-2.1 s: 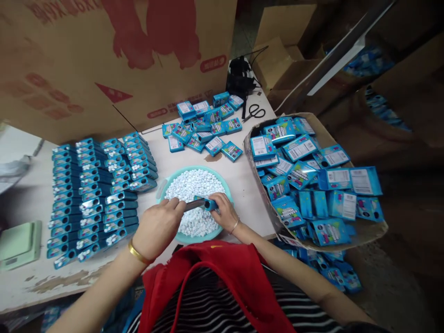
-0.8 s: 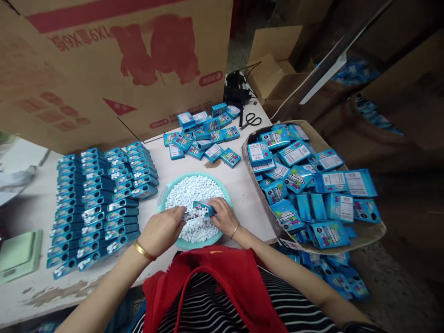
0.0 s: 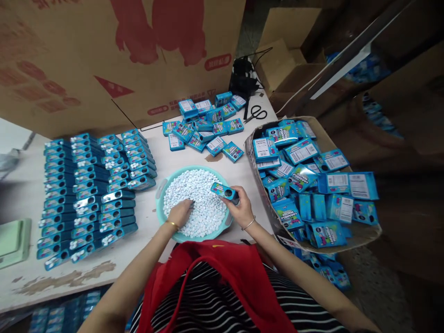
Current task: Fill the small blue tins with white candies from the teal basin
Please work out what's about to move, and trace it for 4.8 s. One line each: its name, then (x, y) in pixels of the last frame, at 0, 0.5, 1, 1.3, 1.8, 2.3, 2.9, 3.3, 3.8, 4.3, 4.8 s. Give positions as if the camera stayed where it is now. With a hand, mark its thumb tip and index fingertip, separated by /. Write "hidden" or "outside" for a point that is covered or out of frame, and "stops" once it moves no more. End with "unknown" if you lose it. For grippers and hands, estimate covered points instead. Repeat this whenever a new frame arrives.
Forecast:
narrow metal scoop: (197, 207) (196, 205) (201, 208) (188, 196) (193, 201) (199, 206) (193, 207) (161, 186) (144, 190) (163, 218) (173, 215)
small blue tin: (225, 191) (224, 194) (206, 203) (212, 200) (229, 193) (214, 200) (205, 205) (150, 195) (120, 234) (117, 235) (117, 235)
small blue tin: (183, 132) (183, 132) (183, 132) (183, 132) (183, 132) (183, 132) (183, 132) (183, 132) (182, 137) (211, 163) (209, 199)
left hand: (190, 209)/(191, 206) (186, 212)/(187, 206) (187, 214)/(190, 212) (176, 207)/(177, 204) (200, 211)/(202, 206) (188, 215)/(190, 208) (184, 216)/(185, 212) (154, 197)/(153, 187) (135, 199)/(137, 194) (151, 224)/(157, 221) (194, 211)/(196, 207)
right hand: (224, 199)/(229, 191) (226, 200)/(228, 193) (216, 209)/(209, 201) (221, 207)/(216, 198) (227, 199)/(233, 192) (223, 208)/(218, 199) (214, 211)/(209, 202) (182, 183)/(183, 165) (172, 144)/(179, 128) (211, 153)/(207, 158) (208, 192)/(208, 191)

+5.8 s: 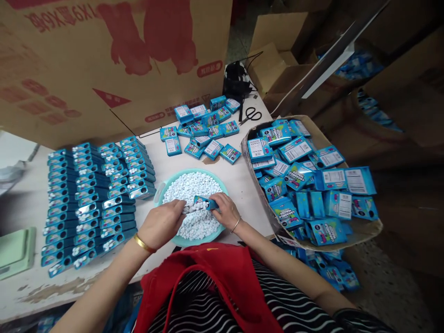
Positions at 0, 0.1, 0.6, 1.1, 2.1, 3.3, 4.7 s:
narrow metal scoop: (194, 208) (195, 207) (179, 210) (193, 209) (182, 209) (191, 204) (196, 214)
small blue tin: (205, 203) (203, 203) (210, 196) (218, 192) (215, 195) (206, 203) (203, 207)
left hand: (184, 214)/(185, 209) (183, 214)/(185, 213) (173, 215)/(177, 213) (183, 215)/(185, 210) (177, 215)/(178, 215) (176, 215)/(178, 214) (177, 223)/(183, 224)
right hand: (215, 207)/(208, 200) (212, 209)/(206, 201) (214, 201)/(215, 192) (219, 200)/(223, 191) (219, 202)/(219, 191) (216, 209)/(209, 200) (214, 213)/(208, 203)

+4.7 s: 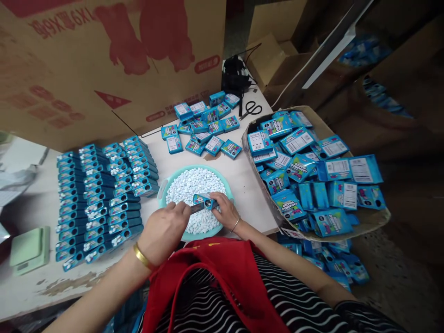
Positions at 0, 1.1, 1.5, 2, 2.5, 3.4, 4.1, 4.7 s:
narrow metal scoop: (196, 208) (136, 198) (170, 215) (181, 209) (196, 201) (190, 204) (199, 200) (193, 198)
small blue tin: (205, 202) (140, 202) (143, 199) stops
small blue tin: (203, 138) (189, 143) (184, 145) (224, 184) (214, 195) (220, 186) (211, 193) (211, 195)
left hand: (179, 217)/(184, 218) (137, 205)/(130, 199) (161, 222)/(166, 222) (195, 205)/(196, 203) (185, 210)/(188, 206) (189, 209)/(191, 207) (187, 208)/(190, 205) (181, 207)/(183, 205)
right hand: (216, 207)/(208, 198) (198, 151)/(193, 141) (190, 149)/(187, 142) (227, 187)/(230, 179) (221, 201)/(215, 190) (225, 195)/(224, 185) (221, 201)/(213, 190) (220, 202)/(213, 192)

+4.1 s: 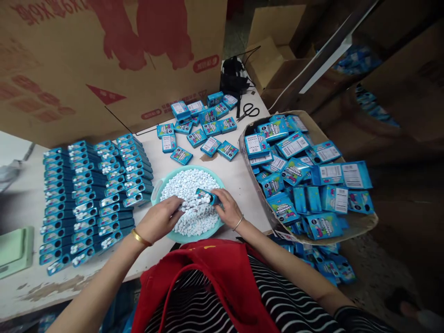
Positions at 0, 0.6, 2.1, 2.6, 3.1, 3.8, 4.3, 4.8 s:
narrow metal scoop: (194, 203) (188, 200) (185, 198) (190, 202) (194, 205) (185, 206) (135, 210) (164, 208)
small blue tin: (207, 196) (207, 199) (208, 197) (221, 187) (207, 199) (183, 214) (136, 216) (137, 209)
small blue tin: (181, 155) (181, 155) (181, 155) (181, 155) (181, 155) (181, 155) (177, 158) (196, 155)
left hand: (183, 211)/(185, 207) (176, 210)/(178, 207) (174, 207)/(175, 206) (197, 209)/(199, 205) (184, 215)/(185, 211) (178, 221)/(179, 207) (129, 220)/(129, 215) (156, 218)/(159, 212)
right hand: (217, 204)/(209, 193) (216, 205)/(209, 194) (217, 205)/(210, 194) (221, 195)/(224, 185) (216, 206)/(208, 196) (185, 222)/(183, 210) (174, 165)/(181, 147) (191, 168)/(202, 144)

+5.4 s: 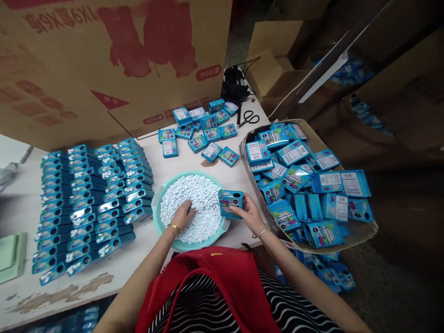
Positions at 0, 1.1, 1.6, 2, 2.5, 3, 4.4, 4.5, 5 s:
narrow metal scoop: hidden (183, 205) (192, 216) (195, 212) (199, 212) hidden (191, 211) (192, 211) (196, 215)
small blue tin: (232, 203) (213, 204) (226, 195) (216, 204) (210, 208) (224, 196) (220, 199) (222, 198) (215, 205)
left hand: (195, 208)/(194, 206) (172, 216)/(174, 213) (194, 218)/(196, 214) (186, 219)/(189, 213) (183, 220)/(190, 212) (198, 213)/(199, 209) (189, 216)/(192, 212) (198, 214)/(201, 208) (186, 221)/(188, 217)
right hand: (231, 207)/(235, 197) (220, 212)/(216, 201) (226, 203)/(231, 193) (224, 211)/(219, 201) (219, 214)/(213, 204) (226, 203)/(228, 194) (226, 207)/(224, 195) (227, 205)/(225, 194) (223, 212)/(217, 200)

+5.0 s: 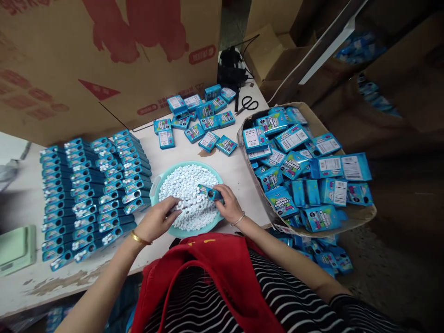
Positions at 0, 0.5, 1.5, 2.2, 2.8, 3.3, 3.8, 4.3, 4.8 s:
narrow metal scoop: (191, 203) (191, 207) (144, 213) (162, 215) (191, 204) (189, 200) (182, 212) (185, 204) (178, 201)
small blue tin: (210, 193) (203, 201) (138, 221) (137, 211) stops
small blue tin: (225, 145) (225, 145) (222, 149) (232, 173) (228, 193) (212, 192) (208, 198) (205, 199) (214, 189)
left hand: (181, 210)/(183, 206) (174, 218)/(181, 216) (135, 225)/(135, 218) (153, 227)/(155, 219) (193, 206)/(193, 201) (178, 211)/(181, 203) (172, 224)/(174, 216) (174, 214)/(176, 213) (174, 207)/(176, 206)
right hand: (218, 200)/(212, 189) (211, 208)/(203, 198) (217, 156)/(228, 142) (236, 168)/(231, 172) (231, 190)/(231, 184) (214, 198)/(216, 188) (212, 191)/(211, 190) (211, 196)/(213, 194) (223, 195)/(223, 182)

